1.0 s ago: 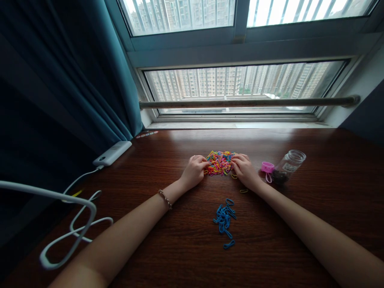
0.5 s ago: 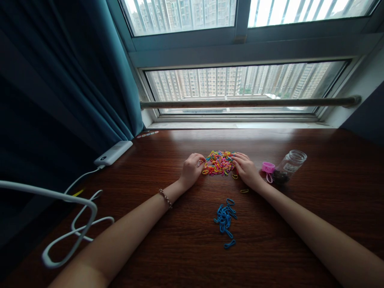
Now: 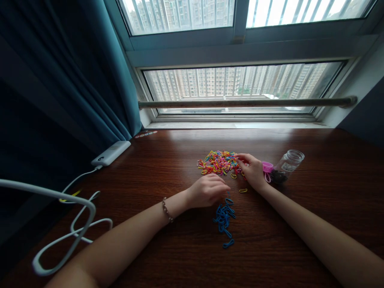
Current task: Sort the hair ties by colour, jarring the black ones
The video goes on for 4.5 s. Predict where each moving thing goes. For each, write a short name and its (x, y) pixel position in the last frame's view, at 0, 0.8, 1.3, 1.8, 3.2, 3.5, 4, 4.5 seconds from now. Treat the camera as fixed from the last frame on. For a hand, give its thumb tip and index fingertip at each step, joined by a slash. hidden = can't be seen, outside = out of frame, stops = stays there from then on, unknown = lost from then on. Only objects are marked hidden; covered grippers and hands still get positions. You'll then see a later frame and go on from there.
blue hair tie: hidden hidden hidden (201, 162) (218, 200) stops
left hand: (222, 190)/(229, 190) (201, 166)/(211, 161) (199, 166)/(209, 162) (201, 161)/(203, 161) (207, 167)/(214, 166) (207, 170)/(214, 169) (206, 169)/(211, 172) (202, 166)/(209, 167)
right hand: (238, 159)/(235, 156) (223, 192)/(218, 198) (237, 164)/(234, 166) (236, 162)/(234, 162) (235, 163)/(230, 163) (237, 161)/(235, 160) (231, 168)/(225, 168) (234, 164)/(230, 164)

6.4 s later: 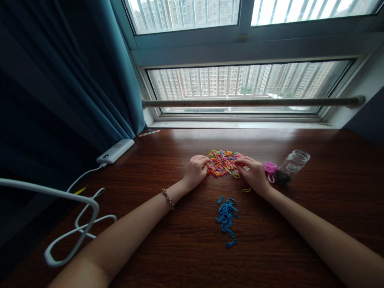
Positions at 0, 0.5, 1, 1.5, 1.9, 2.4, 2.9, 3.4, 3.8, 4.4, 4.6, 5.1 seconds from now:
blue hair tie: hidden hidden hidden hidden hidden (233, 164) (227, 203) hidden hidden hidden hidden hidden
blue hair tie: hidden hidden hidden hidden hidden hidden (211, 165) (227, 187) (221, 192) stops
left hand: (208, 165)/(213, 163) (215, 169)/(215, 169) (204, 163)/(210, 161) (210, 169)/(217, 170) (214, 169)/(214, 169) (215, 170)/(217, 172) (210, 166)/(212, 165) (224, 190)/(231, 189) (223, 180)/(227, 167) (215, 168)/(214, 170) (215, 168)/(216, 168) (213, 167)/(217, 165)
right hand: (236, 164)/(233, 163) (229, 175)/(227, 176) (232, 173)/(232, 176) (231, 172)/(233, 173) (234, 170)/(235, 172) (235, 167)/(232, 166) (229, 198)/(227, 200) (235, 167)/(228, 159) (231, 172)/(225, 170) (232, 169)/(230, 168) (232, 169)/(228, 166) (237, 164)/(234, 163)

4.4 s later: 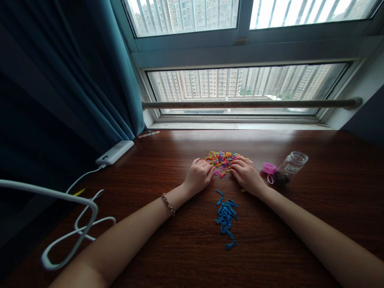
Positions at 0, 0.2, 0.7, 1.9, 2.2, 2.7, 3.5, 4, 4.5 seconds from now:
blue hair tie: hidden hidden (212, 164) (214, 203) stops
left hand: (214, 169)/(213, 172) (214, 169)/(216, 169) (212, 169)/(216, 166) (208, 166)/(207, 168) (208, 169)/(207, 169) (206, 163)/(207, 163) (206, 164)/(208, 162) (206, 160)/(207, 161) (205, 161)/(205, 160)
right hand: (231, 170)/(229, 169) (231, 171)/(227, 167) (237, 165)/(234, 164) (241, 157)/(240, 165) (242, 158)/(240, 166) (236, 171)/(239, 173) (236, 170)/(236, 171) (234, 173)/(236, 173) (235, 165)/(238, 166)

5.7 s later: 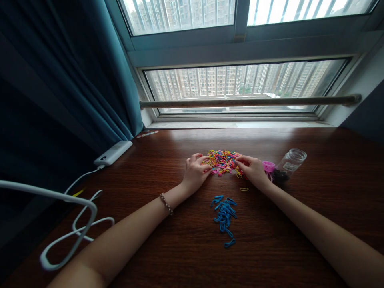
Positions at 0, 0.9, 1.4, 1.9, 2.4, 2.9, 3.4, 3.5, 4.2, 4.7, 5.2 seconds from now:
blue hair tie: (212, 169) (227, 192) (227, 192) (227, 192) (227, 192) (227, 192) (227, 192) (227, 192) hidden hidden hidden
blue hair tie: hidden hidden hidden hidden hidden hidden hidden (210, 165) (232, 194) hidden hidden
blue hair tie: hidden hidden hidden hidden hidden hidden hidden hidden (238, 155) (223, 189) (223, 189)
left hand: (212, 170)/(213, 171) (226, 194)/(224, 192) (225, 190)/(224, 185) (202, 161)/(203, 157) (215, 171)/(220, 167) (218, 177)/(224, 173) (211, 167)/(213, 168) (210, 166)/(211, 166) (225, 190)/(228, 190) (218, 175)/(221, 171) (221, 176)/(223, 163)
right hand: (235, 162)/(234, 163) (230, 168)/(225, 164) (227, 174)/(223, 161) (232, 168)/(224, 164) (236, 165)/(232, 163) (240, 164)/(235, 164) (237, 166)/(234, 165) (237, 166)/(234, 166) (241, 156)/(239, 157) (223, 181)/(223, 183) (225, 172)/(222, 166)

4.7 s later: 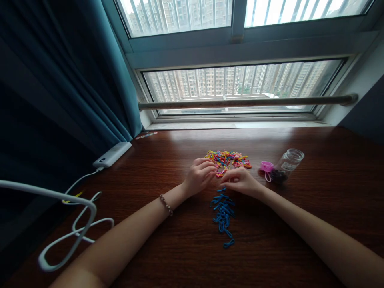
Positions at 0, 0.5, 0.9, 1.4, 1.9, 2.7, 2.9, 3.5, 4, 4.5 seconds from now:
blue hair tie: hidden hidden hidden hidden hidden hidden hidden hidden (209, 164) (223, 191)
left hand: (217, 175)/(220, 172) (220, 176)/(222, 164) (218, 175)/(220, 166) (212, 167)/(214, 163) (205, 162)/(208, 163) (205, 165)/(210, 166) (204, 164)/(208, 162) (204, 162)/(205, 161) (209, 166)/(211, 164) (223, 191)/(226, 192)
right hand: (222, 182)/(222, 184) (224, 173)/(221, 167) (230, 167)/(224, 167) (232, 167)/(230, 167) (233, 165)/(230, 166) (225, 172)/(221, 166) (225, 172)/(222, 167) (225, 172)/(221, 166) (233, 166)/(230, 168) (235, 164)/(231, 164)

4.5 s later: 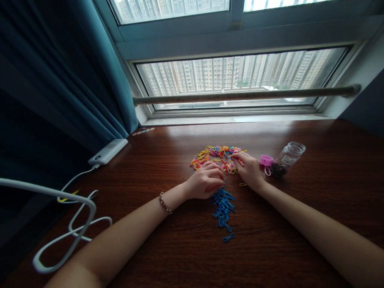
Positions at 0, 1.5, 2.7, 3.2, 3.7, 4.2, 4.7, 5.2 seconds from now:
blue hair tie: hidden hidden (217, 170) (220, 174) (221, 170) (216, 170) (224, 188) (224, 189)
left hand: (222, 186)/(225, 187) (222, 173)/(220, 160) (217, 172)/(218, 171) (219, 178)/(222, 176) (219, 174)/(223, 170) (216, 172)/(217, 172) (220, 190)/(226, 191) (220, 183)/(222, 184)
right hand: (234, 159)/(230, 159) (230, 163)/(225, 160) (238, 155)/(235, 155) (233, 160)/(229, 153) (224, 169)/(220, 168) (234, 158)/(228, 155) (236, 157)/(232, 158) (237, 156)/(237, 156)

